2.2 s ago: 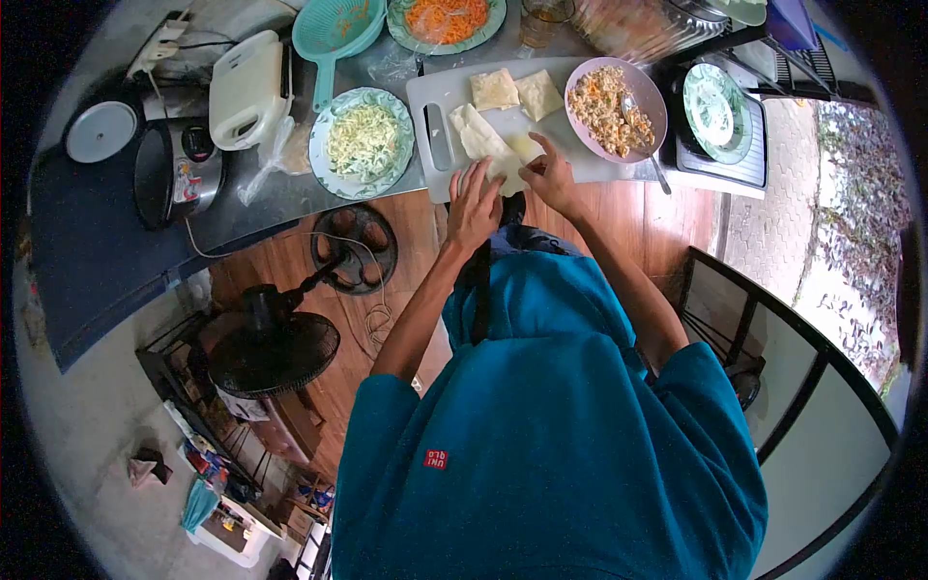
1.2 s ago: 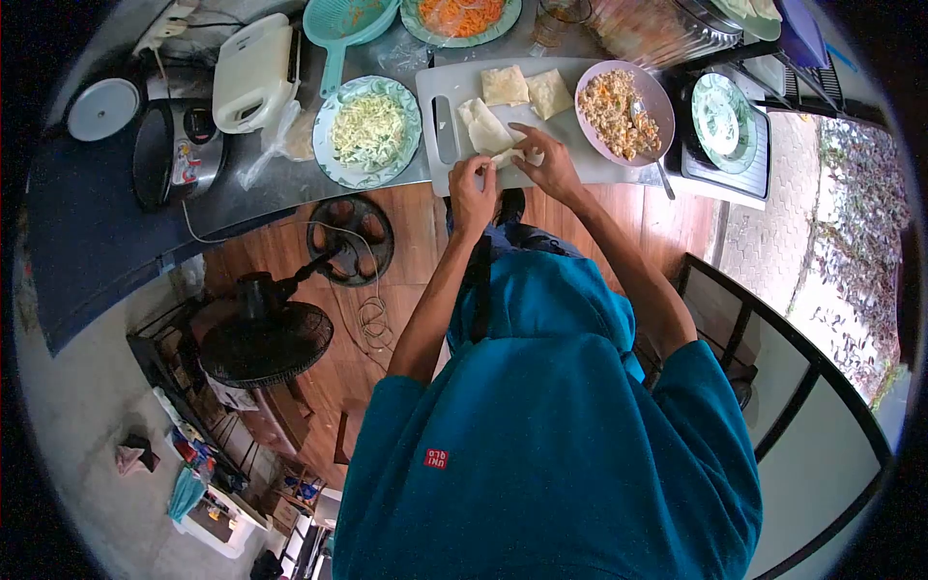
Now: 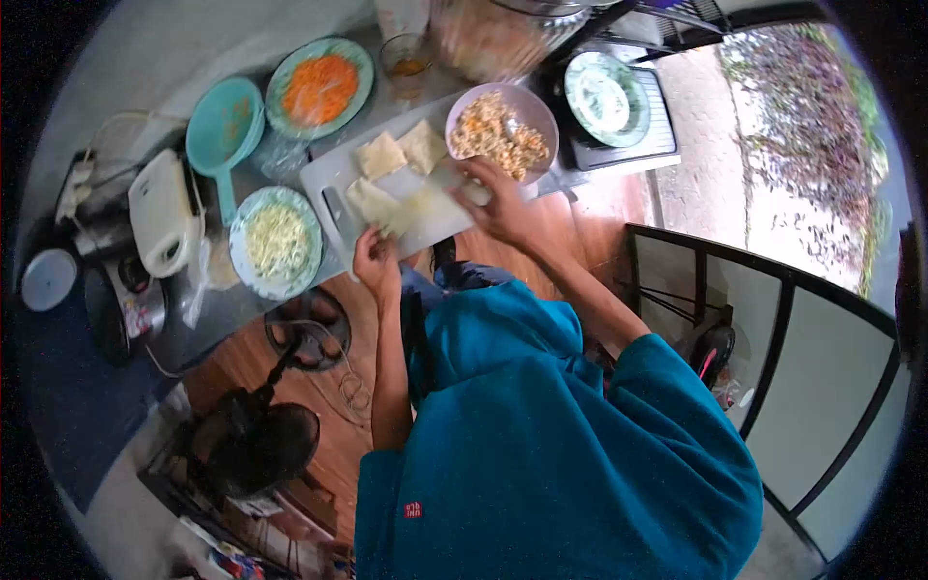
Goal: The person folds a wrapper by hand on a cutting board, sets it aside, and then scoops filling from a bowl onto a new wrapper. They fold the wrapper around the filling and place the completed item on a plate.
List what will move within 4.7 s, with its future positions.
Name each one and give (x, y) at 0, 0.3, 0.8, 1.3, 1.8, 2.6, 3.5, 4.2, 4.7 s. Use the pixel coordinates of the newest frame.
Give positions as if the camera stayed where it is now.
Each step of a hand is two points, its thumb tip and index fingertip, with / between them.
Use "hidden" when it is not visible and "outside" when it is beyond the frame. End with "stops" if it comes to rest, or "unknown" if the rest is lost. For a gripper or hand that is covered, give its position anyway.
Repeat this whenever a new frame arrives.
right hand: (454, 192)/(455, 162) (599, 136)/(619, 122) (576, 135)/(588, 114) (576, 134)/(586, 119) (580, 136)/(595, 124) (582, 138)/(589, 121) (459, 207)/(442, 180) (417, 234)/(381, 210) (417, 234)/(399, 224)

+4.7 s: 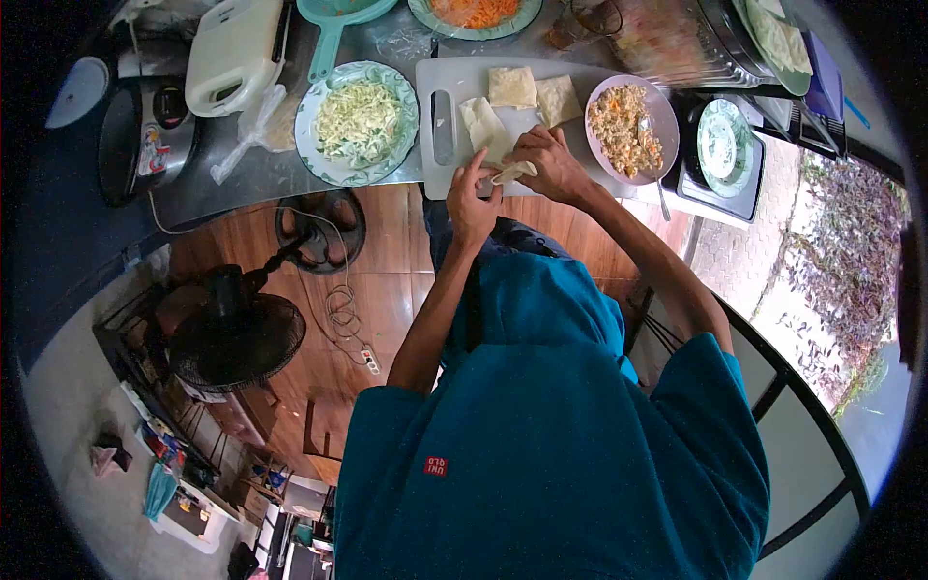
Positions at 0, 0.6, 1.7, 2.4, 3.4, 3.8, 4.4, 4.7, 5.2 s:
left hand: (498, 184)/(482, 148) (496, 184)/(479, 149) (492, 172)/(470, 144) (512, 193)/(506, 158) (538, 210)/(521, 171) (530, 206)/(510, 167) (529, 200)/(509, 161) (528, 192)/(505, 153) (527, 184)/(501, 145)
right hand: (520, 180)/(507, 161) (516, 178)/(511, 170) (512, 161)/(505, 149) (505, 147)/(511, 111) (516, 142)/(511, 120) (503, 154)/(494, 139) (500, 150)/(496, 140) (531, 136)/(527, 113) (715, 170)/(727, 161)

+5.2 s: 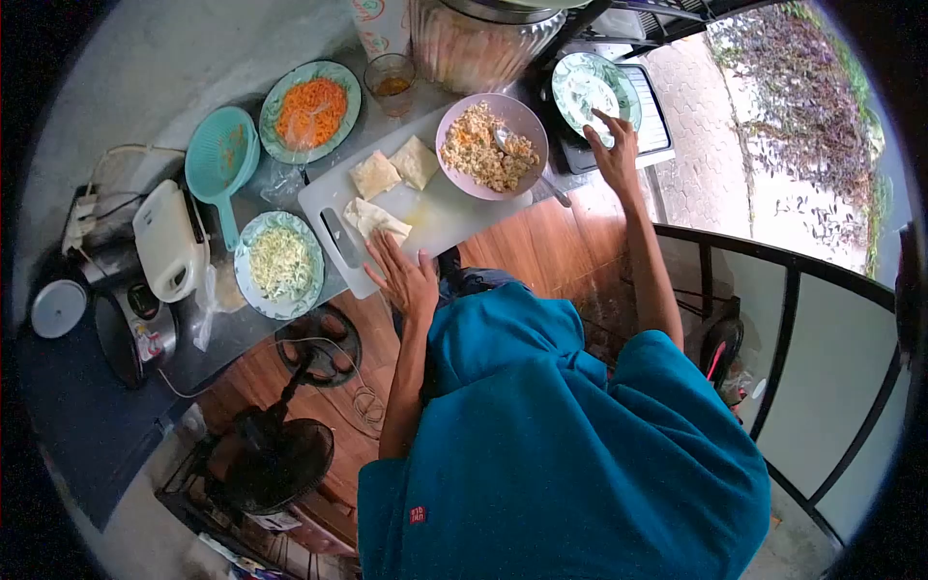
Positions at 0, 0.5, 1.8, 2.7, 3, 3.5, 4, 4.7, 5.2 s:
left hand: (423, 250)/(384, 231) (428, 252)/(388, 234) (428, 267)/(395, 245) (432, 270)/(398, 245) (426, 263)/(391, 241) unknown
right hand: (583, 130)/(591, 113) (564, 139)/(593, 129) (416, 225)/(401, 204) (389, 240)/(383, 232) (385, 226)/(372, 214) (401, 229)/(388, 214) (399, 250)/(382, 230) stops

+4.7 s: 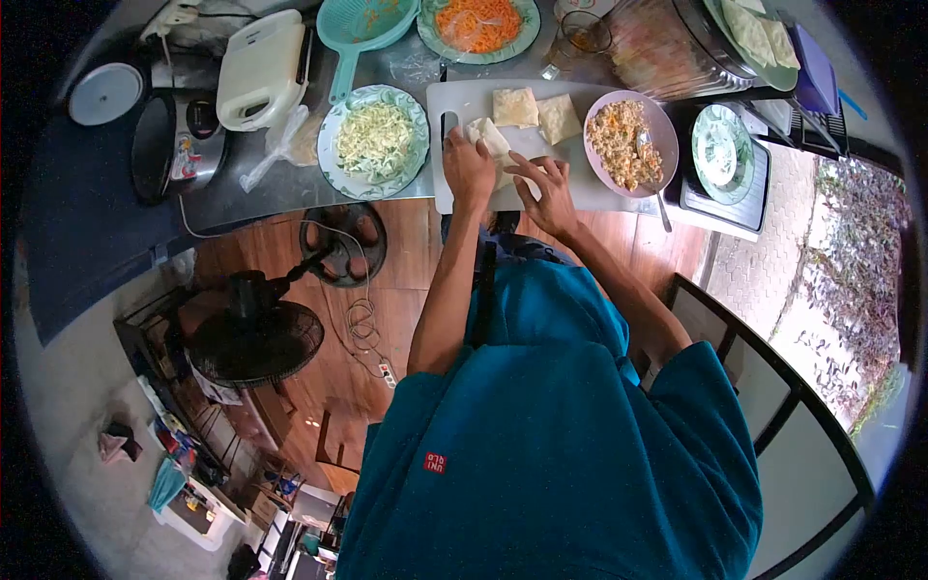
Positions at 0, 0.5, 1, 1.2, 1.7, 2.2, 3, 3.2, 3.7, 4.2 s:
filled pale pastry wrapper: (492, 148) (495, 150) (491, 151) (492, 154) (493, 157) (496, 164) (502, 165) (503, 164) stops
left hand: (479, 142)/(458, 129) (477, 136)/(470, 136) (491, 150)/(462, 125) (492, 150)/(472, 124) (487, 135)/(481, 124) (491, 147)/(487, 134) (492, 168)/(500, 152) (493, 171)/(496, 154) stops
right hand: (516, 181)/(509, 165) (516, 188)/(512, 161) (508, 182)/(503, 147) (507, 177)/(502, 136) (503, 180)/(492, 135) (506, 179)/(494, 134) (506, 166)/(507, 120) (505, 167)/(503, 124) (587, 156)/(602, 121) (684, 167)/(704, 156)

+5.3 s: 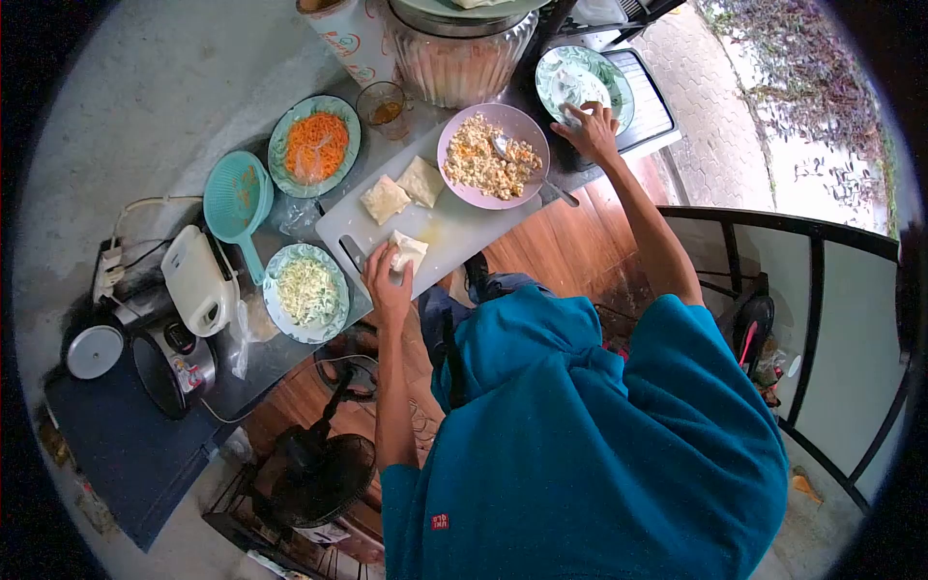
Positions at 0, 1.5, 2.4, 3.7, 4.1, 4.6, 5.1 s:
left hand: (409, 263)/(395, 248) (392, 262)/(385, 246) (386, 260)/(384, 248) (428, 283)/(401, 258) stops
right hand: (553, 127)/(564, 112) (435, 288)/(408, 259) (429, 288)/(406, 262) (434, 283)/(417, 264) (568, 138)/(588, 119) (567, 136)/(583, 122) (570, 141)/(577, 123)

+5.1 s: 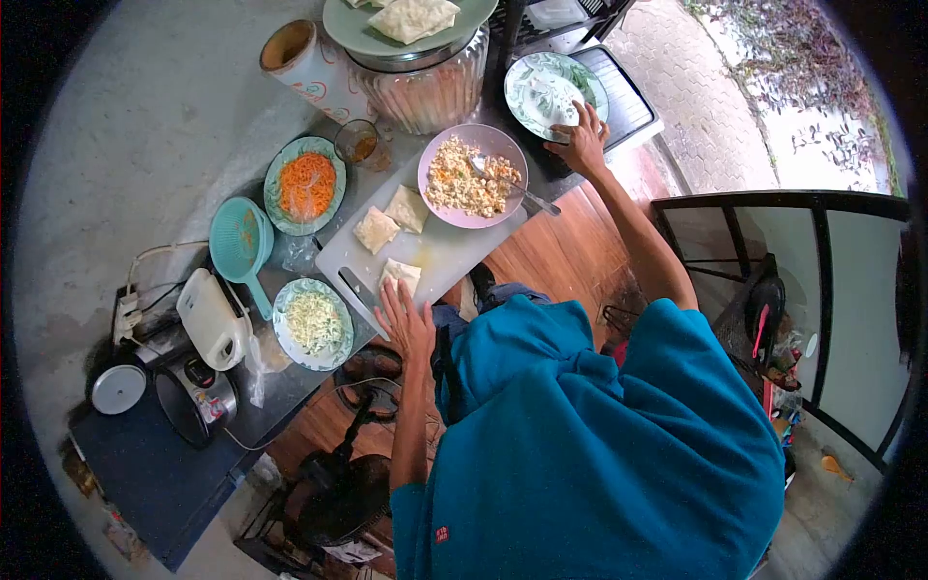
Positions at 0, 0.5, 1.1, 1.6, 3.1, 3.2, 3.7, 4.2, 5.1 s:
left hand: (427, 303)/(399, 280) (426, 303)/(399, 278) (424, 303)/(399, 278) (422, 303)/(398, 281) (421, 315)/(407, 296) (419, 315)/(405, 297) (421, 315)/(404, 296) (391, 302)/(373, 286) (397, 302)/(390, 283)
right hand: (548, 150)/(552, 130) (558, 143)/(555, 119) (542, 145)/(546, 126) (550, 145)/(549, 115) (427, 298)/(397, 285) (427, 297)/(399, 285) (421, 301)/(394, 284) (428, 296)/(401, 287) (412, 299)/(401, 275)

